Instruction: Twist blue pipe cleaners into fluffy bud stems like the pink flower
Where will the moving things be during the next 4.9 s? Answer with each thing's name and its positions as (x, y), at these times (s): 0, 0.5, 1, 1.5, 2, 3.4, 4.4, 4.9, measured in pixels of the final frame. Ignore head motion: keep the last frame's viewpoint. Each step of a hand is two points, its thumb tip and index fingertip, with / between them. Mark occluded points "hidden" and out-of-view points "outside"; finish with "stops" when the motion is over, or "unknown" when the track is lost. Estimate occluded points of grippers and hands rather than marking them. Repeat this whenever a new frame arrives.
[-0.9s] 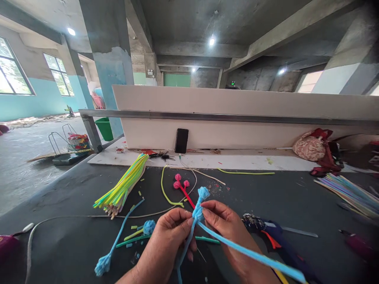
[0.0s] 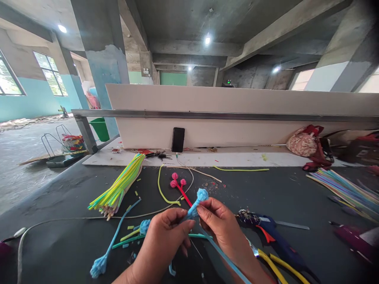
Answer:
blue pipe cleaner sprig with two buds: (192, 213) (192, 212) (189, 214) (162, 223) (197, 240) (198, 248) (220, 271) (222, 271)
left hand: (193, 219)/(192, 223) (189, 220)/(188, 237) (187, 212)/(183, 229) (164, 226)/(165, 232) (195, 228)/(187, 242) (200, 252)/(196, 264) outside (220, 277)/outside
right hand: (197, 205)/(198, 212) (196, 207)/(197, 211) (205, 200)/(202, 202) (204, 224)/(200, 218) (211, 267)/(204, 258) (211, 270)/outside (217, 275)/(215, 268) (222, 277)/(219, 263)

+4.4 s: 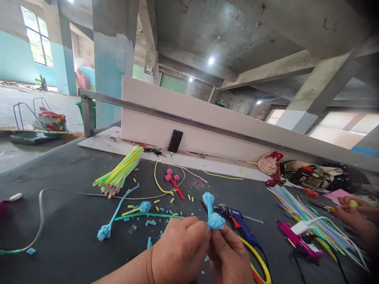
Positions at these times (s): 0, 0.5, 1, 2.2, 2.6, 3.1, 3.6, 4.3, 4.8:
blue pipe cleaner sprig with two buds: (212, 227) (214, 226) (206, 224) (207, 235) (203, 228) (207, 241) (204, 248) (224, 251) (226, 259)
left hand: (209, 236)/(204, 255) (214, 227)/(209, 239) (205, 228)/(201, 239) (211, 225)/(210, 241) (207, 230)/(200, 238) (209, 233)/(209, 219) (213, 248)/(209, 240) (227, 245)/(223, 257) (233, 259)/(220, 272)
right hand: (210, 230)/(207, 229) (215, 227)/(211, 224) (209, 220)/(210, 223) (209, 226)/(207, 234) (204, 224)/(204, 231) (208, 233)/(206, 238) (202, 244)/(204, 257) (225, 241)/(220, 248) (226, 255)/(222, 258)

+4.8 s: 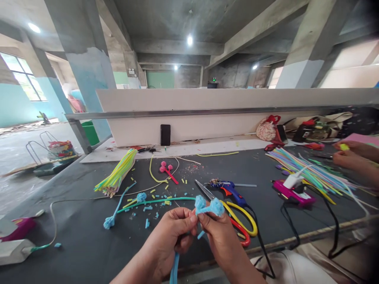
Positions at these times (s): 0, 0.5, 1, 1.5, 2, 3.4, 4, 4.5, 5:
blue pipe cleaner sprig with two buds: (196, 216) (188, 217) (192, 226) (199, 261) (199, 242) (192, 274) (182, 264) (176, 269) (186, 245)
left hand: (198, 214)/(191, 226) (186, 218)/(184, 223) (182, 230)/(184, 241) (192, 265)/(187, 268) (185, 247)/(189, 256) (188, 271)/(193, 279) (186, 279)/(182, 283) (181, 279)/outside outside
right hand: (197, 213)/(196, 217) (188, 220)/(185, 224) (201, 238)/(197, 251) (191, 241)/(195, 242) (244, 236)/(236, 231) outside/(202, 281) (200, 270)/(192, 281) (194, 266)/(183, 273) (192, 251)/(190, 249)

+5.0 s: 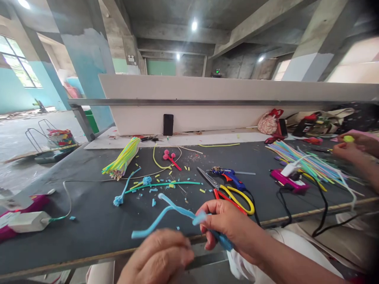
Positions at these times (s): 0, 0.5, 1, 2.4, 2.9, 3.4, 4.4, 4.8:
blue pipe cleaner sprig with two buds: (194, 217) (189, 240) (175, 234) (202, 232) (194, 230) (191, 222) (192, 238) (191, 231)
left hand: (179, 263)/(190, 252) (184, 239)/(191, 247) (182, 237)/(182, 247) (199, 240)/(202, 242) (191, 225)/(187, 239) (190, 225)/(189, 235) (203, 241)/(195, 246) (199, 234)/(193, 241)
right hand: (200, 222)/(198, 221) (194, 240)/(192, 237) (204, 243)/(191, 250) (204, 229)/(206, 234) (202, 237)/(201, 236) (197, 226)/(197, 230) (201, 248)/(204, 261) (202, 235)/(203, 250)

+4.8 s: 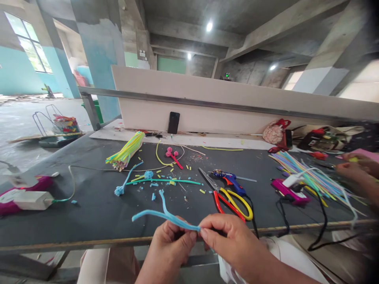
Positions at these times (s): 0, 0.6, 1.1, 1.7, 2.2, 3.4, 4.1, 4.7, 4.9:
blue pipe cleaner sprig with two buds: (191, 227) (186, 221) (209, 193) (213, 199) (192, 161) (192, 164) (200, 170) (191, 174) (193, 174)
left hand: (199, 231)/(192, 237) (197, 220)/(188, 231) (187, 201)/(202, 203) (206, 195)/(214, 204) (185, 161)/(189, 166) (187, 170)/(190, 170) (185, 169)/(189, 168) (190, 166)/(186, 174) (189, 169)/(187, 170)
right hand: (201, 232)/(201, 246) (201, 220)/(197, 233) (217, 195)/(215, 201) (220, 196)/(221, 205) (198, 162)/(195, 163) (193, 160)/(193, 164) (200, 164)/(199, 171) (192, 171)/(189, 179) (195, 168)/(192, 171)

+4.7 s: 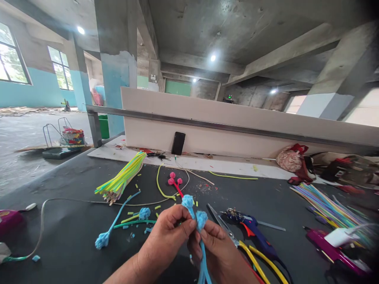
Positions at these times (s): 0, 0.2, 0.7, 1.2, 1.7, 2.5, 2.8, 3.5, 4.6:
blue pipe cleaner sprig with two buds: (200, 234) (203, 230) (205, 229) (203, 225) (207, 239) (209, 254) (202, 241) (202, 245) (214, 277)
left hand: (199, 220)/(193, 232) (197, 220)/(194, 220) (199, 234)/(198, 233) (207, 229)/(200, 230) (204, 241)/(197, 244) (201, 258)/(203, 259) (195, 248)/(194, 256) (200, 256)/(196, 258) (205, 272)/outside
right hand: (201, 230)/(197, 241) (206, 223)/(201, 226) (205, 221)/(207, 234) (204, 222)/(203, 225) (232, 207)/(217, 210) (210, 259)/(209, 268) (210, 252)/(211, 271) (204, 260)/(210, 272) outside

